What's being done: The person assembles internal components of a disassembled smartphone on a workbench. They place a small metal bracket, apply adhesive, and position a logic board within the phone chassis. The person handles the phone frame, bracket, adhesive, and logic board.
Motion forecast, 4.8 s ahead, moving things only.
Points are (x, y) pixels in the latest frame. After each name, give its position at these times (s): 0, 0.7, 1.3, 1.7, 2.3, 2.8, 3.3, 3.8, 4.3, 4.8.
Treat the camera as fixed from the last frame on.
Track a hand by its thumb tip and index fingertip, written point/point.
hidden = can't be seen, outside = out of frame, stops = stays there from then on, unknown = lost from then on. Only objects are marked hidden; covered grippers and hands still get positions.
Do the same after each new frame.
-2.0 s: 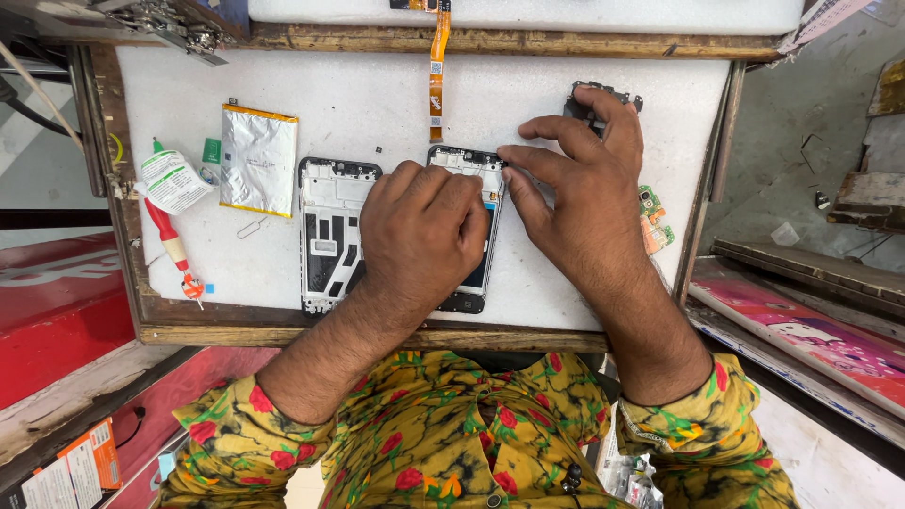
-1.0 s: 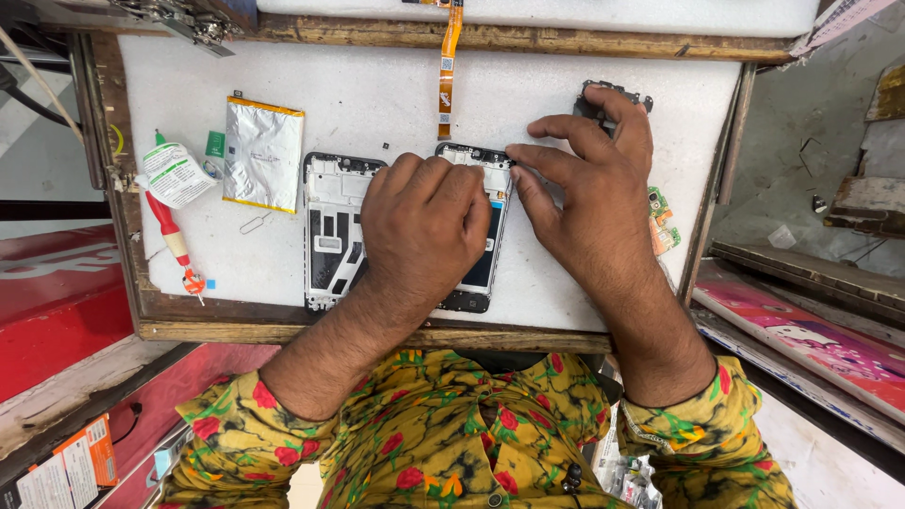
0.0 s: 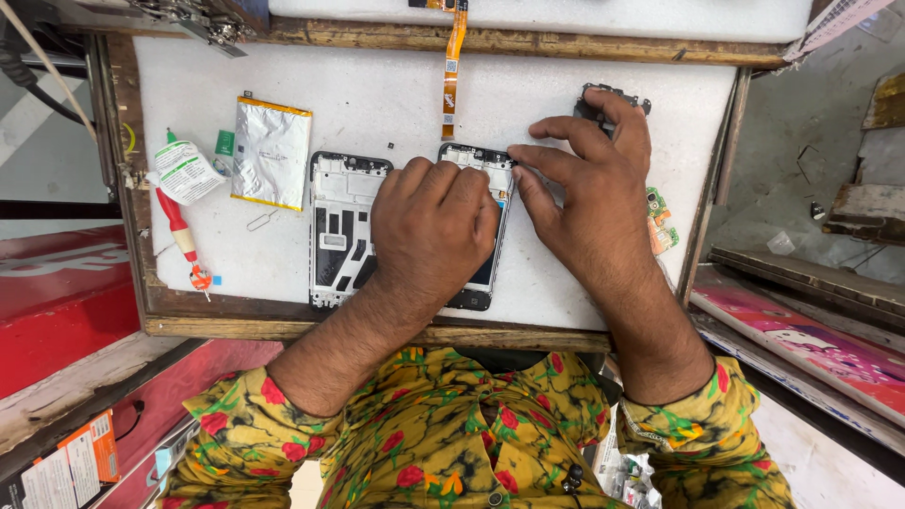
small square metal bracket: hidden hidden hidden (417, 218) (417, 218) (441, 210) (465, 202) (490, 194) (506, 193) hidden
left hand: (479, 190)/(474, 187) (480, 185)/(475, 190) (481, 189)/(475, 189) (341, 203)/(330, 186) (266, 252)/(254, 241) (410, 219)/(408, 218) (448, 216)/(458, 215) (475, 204)/(475, 195) (490, 202)/(488, 186) (477, 205)/(480, 187)
right hand: (519, 174)/(517, 154) (520, 175)/(518, 155) (517, 175)/(517, 154) (502, 190)/(495, 171) (551, 142)/(550, 143) (568, 141)/(567, 142) (488, 205)/(483, 189) (493, 208)/(497, 186) (509, 200)/(514, 191) (507, 204)/(506, 185)

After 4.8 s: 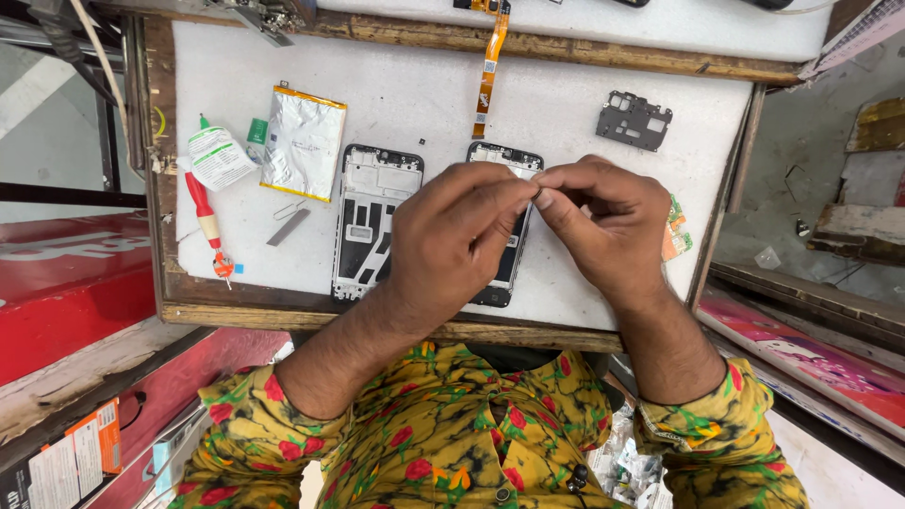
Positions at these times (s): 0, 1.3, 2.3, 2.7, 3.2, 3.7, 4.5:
left hand: (522, 196)/(530, 178) (523, 210)/(523, 194) (527, 199)/(525, 183) (536, 216)/(543, 186) (533, 220)/(537, 197) (527, 216)/(529, 194) (511, 216)/(529, 189)
right hand: (543, 199)/(542, 181) (541, 209)/(547, 194) (540, 199)/(551, 194) (552, 211)/(547, 205) (554, 219)/(545, 213) (556, 215)/(539, 204) (547, 201)/(536, 191)

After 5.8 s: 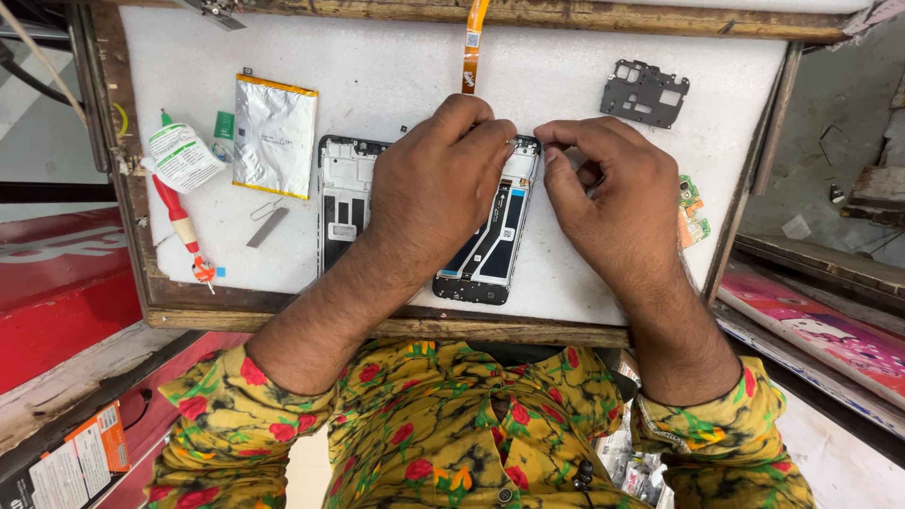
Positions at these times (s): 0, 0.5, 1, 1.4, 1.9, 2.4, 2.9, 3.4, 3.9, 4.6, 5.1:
left hand: (510, 152)/(505, 131) (510, 151)/(509, 131) (499, 171)/(511, 132) (493, 189)/(508, 139) (471, 195)/(500, 129) (255, 245)/(240, 217) (279, 243)/(261, 227) (366, 232)/(353, 208) (484, 185)/(487, 174) (478, 178)/(477, 166) (497, 155)/(485, 144)
right hand: (549, 152)/(544, 132) (549, 154)/(541, 134) (553, 153)/(543, 134) (558, 157)/(543, 139) (544, 160)/(534, 138) (533, 165)/(513, 144) (529, 159)/(510, 141) (525, 151)/(522, 133) (538, 153)/(527, 132) (541, 158)/(528, 137) (528, 163)/(524, 140)

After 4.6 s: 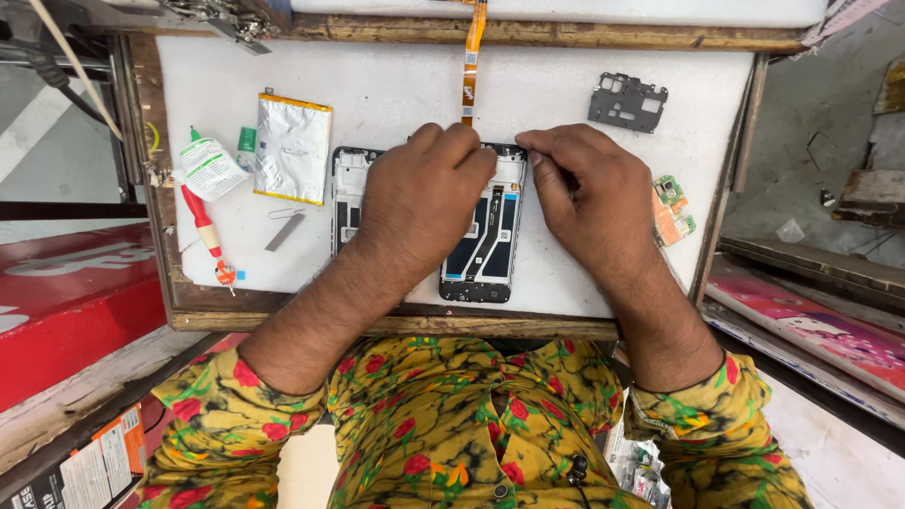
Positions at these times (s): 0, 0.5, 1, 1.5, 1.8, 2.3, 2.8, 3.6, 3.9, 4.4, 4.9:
white glue tube with green nozzle: (209, 168) (209, 168) (209, 168) (196, 162) (172, 137) (445, 142) (491, 145) (503, 152) (505, 152) (500, 155) (497, 154)
left hand: (478, 177)/(478, 165) (497, 154)/(485, 145) (437, 197)/(431, 170) (215, 176)/(177, 138) (185, 155)/(145, 110) (449, 162)/(451, 112) (471, 157)/(482, 121) (471, 153)/(489, 120) (471, 155)/(492, 124) (466, 156)/(488, 128) (462, 155)/(483, 127)
right hand: (538, 157)/(525, 138) (525, 162)/(522, 140) (527, 158)/(529, 155) stops

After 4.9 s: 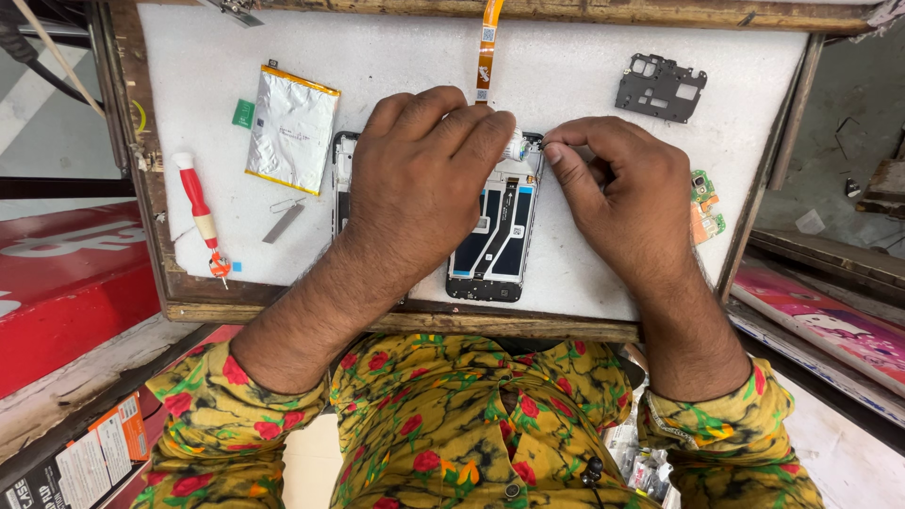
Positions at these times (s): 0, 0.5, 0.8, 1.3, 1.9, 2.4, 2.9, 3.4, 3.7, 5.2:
white glue tube with green nozzle: (516, 144) (523, 147) (521, 147) (518, 147) (494, 131) (307, 49) (295, 50) stops
left hand: (478, 145)/(503, 115) (489, 154)/(510, 120) (480, 153)/(504, 122) (482, 150)/(504, 122) (466, 141)/(476, 104) (306, 51)/(271, 28) (547, 176)/(536, 158) (492, 141)/(504, 125) (506, 139)/(505, 129) (502, 152)/(508, 126)
right hand: (547, 149)/(554, 141) (548, 149)/(555, 141) (546, 150)/(553, 142) (547, 151)/(554, 143) (551, 151)/(558, 140) (586, 158)/(578, 153) (575, 160)/(567, 152) (585, 126)/(584, 120) (551, 148)/(555, 130) (541, 160)/(533, 135)

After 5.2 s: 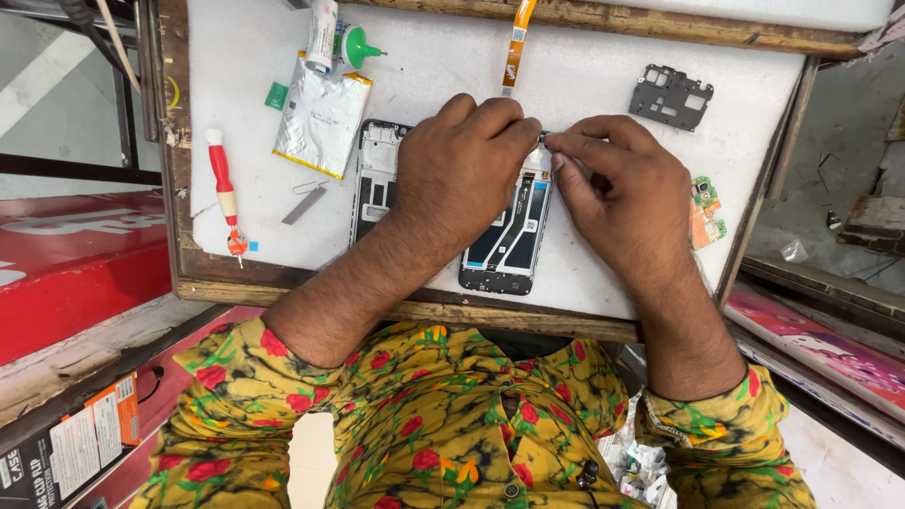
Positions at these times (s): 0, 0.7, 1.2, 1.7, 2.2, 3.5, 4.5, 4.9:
left hand: (522, 151)/(530, 126) (500, 167)/(530, 119) (366, 162)/(369, 139) (437, 126)/(433, 110) (465, 117)/(457, 105) (514, 140)/(520, 120) (509, 150)/(523, 126) (503, 249)/(526, 139)
right hand: (559, 161)/(554, 136) (556, 163)/(555, 137) (543, 168)/(536, 142) (545, 172)/(536, 147) (544, 169)/(539, 145) (550, 173)/(541, 144) (551, 172)/(542, 143) (556, 166)/(558, 115)

